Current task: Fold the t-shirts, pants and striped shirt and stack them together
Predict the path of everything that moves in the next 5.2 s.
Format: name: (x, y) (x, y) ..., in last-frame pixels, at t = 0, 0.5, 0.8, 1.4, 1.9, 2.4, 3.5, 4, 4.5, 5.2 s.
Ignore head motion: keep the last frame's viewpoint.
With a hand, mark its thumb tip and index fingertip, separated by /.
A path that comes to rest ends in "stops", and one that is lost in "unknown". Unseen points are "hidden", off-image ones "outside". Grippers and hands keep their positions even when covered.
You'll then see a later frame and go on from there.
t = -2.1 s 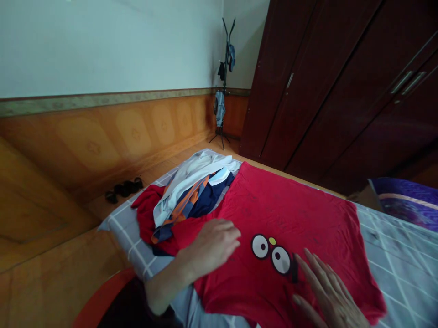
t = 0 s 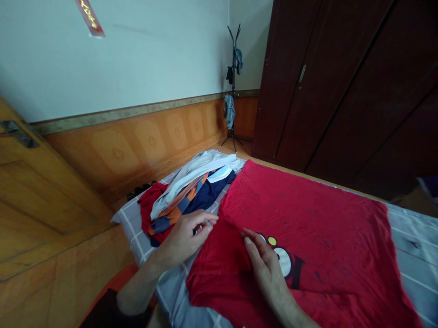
left hand: (211, 228)/(220, 224) (228, 221)/(232, 219) (227, 211)/(225, 213) (225, 212)/(222, 213) (222, 217)/(216, 215) (221, 217)/(219, 215) (223, 211)/(226, 210) (222, 206)/(223, 209) (221, 200)/(220, 201) (229, 208)/(230, 210)
right hand: (246, 239)/(240, 231) (242, 257)/(235, 239) (244, 257)/(236, 238) (241, 264)/(231, 252) (252, 249)/(244, 252) (252, 247)/(246, 245) (252, 261)/(247, 256) (250, 266)/(246, 262) (250, 267)/(244, 265) (249, 265)/(243, 261)

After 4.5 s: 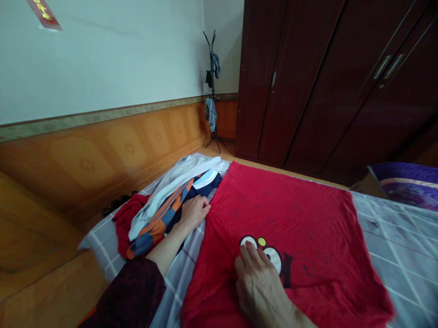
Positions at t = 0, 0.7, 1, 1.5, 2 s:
red t-shirt with cartoon eyes: (277, 239) (276, 239) (276, 237) (271, 247) (272, 258)
left hand: (209, 205)/(207, 207) (217, 214)/(218, 215) (225, 227)/(231, 211) (223, 262)/(226, 260) (185, 323)/outside
right hand: (242, 274)/(237, 272) (242, 272)/(236, 269) (238, 274)/(237, 283) (276, 300)/(275, 316) outside

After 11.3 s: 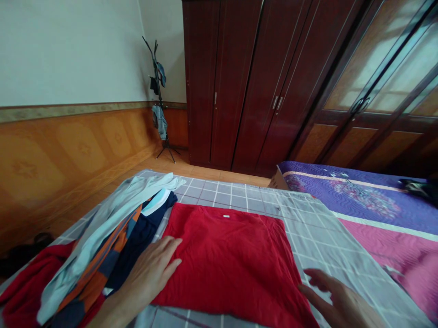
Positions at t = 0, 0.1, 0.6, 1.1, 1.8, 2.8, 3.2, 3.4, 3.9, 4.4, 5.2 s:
red t-shirt with cartoon eyes: (226, 260) (226, 260) (224, 256) (226, 251) (223, 254) (225, 261) (226, 258) (226, 258) (226, 254) (224, 257) (224, 264)
left hand: (177, 259)/(183, 242) (200, 254)/(206, 240) (221, 238)/(222, 218) (223, 238)/(223, 217) (205, 219)/(201, 203) (211, 228)/(211, 211) (219, 248)/(223, 226) (227, 294)/(233, 257) (218, 304)/(223, 255) (179, 286)/(183, 244) (197, 237)/(194, 215)
right hand: (300, 288)/(298, 276) (274, 264)/(272, 247) (227, 240)/(229, 222) unknown

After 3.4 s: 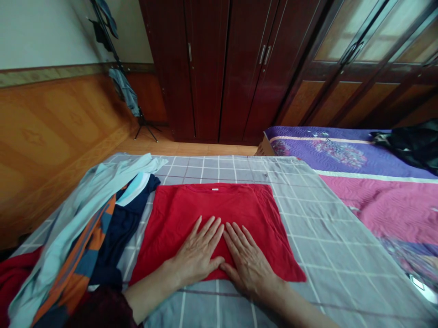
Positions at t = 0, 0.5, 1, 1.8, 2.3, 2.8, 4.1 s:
left hand: (220, 261)/(225, 229) (213, 272)/(214, 229) (173, 265)/(170, 228) (187, 216)/(181, 195) (235, 253)/(241, 226) (302, 307)/(308, 269) (296, 291)/(304, 273)
right hand: (226, 266)/(224, 232) (214, 275)/(212, 234) (265, 259)/(272, 227) (258, 216)/(265, 198) (259, 196)/(260, 184) (265, 200)/(262, 187) (249, 185)/(257, 173)

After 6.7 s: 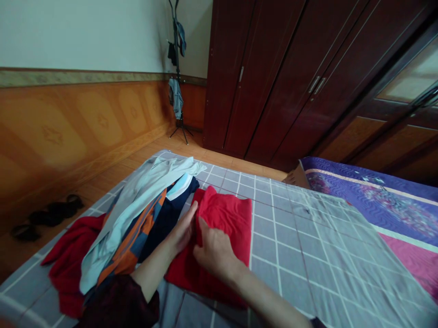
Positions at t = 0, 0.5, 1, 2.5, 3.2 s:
red t-shirt with cartoon eyes: (220, 239) (218, 241) (217, 241) hidden (245, 231)
left hand: (199, 203)/(209, 207) (199, 222)/(201, 203) (194, 225)/(200, 204) unknown
right hand: (202, 247)/(198, 226) (194, 279)/(186, 248) (194, 282)/(184, 270) (285, 231)/(289, 221) (282, 287)/(271, 285)

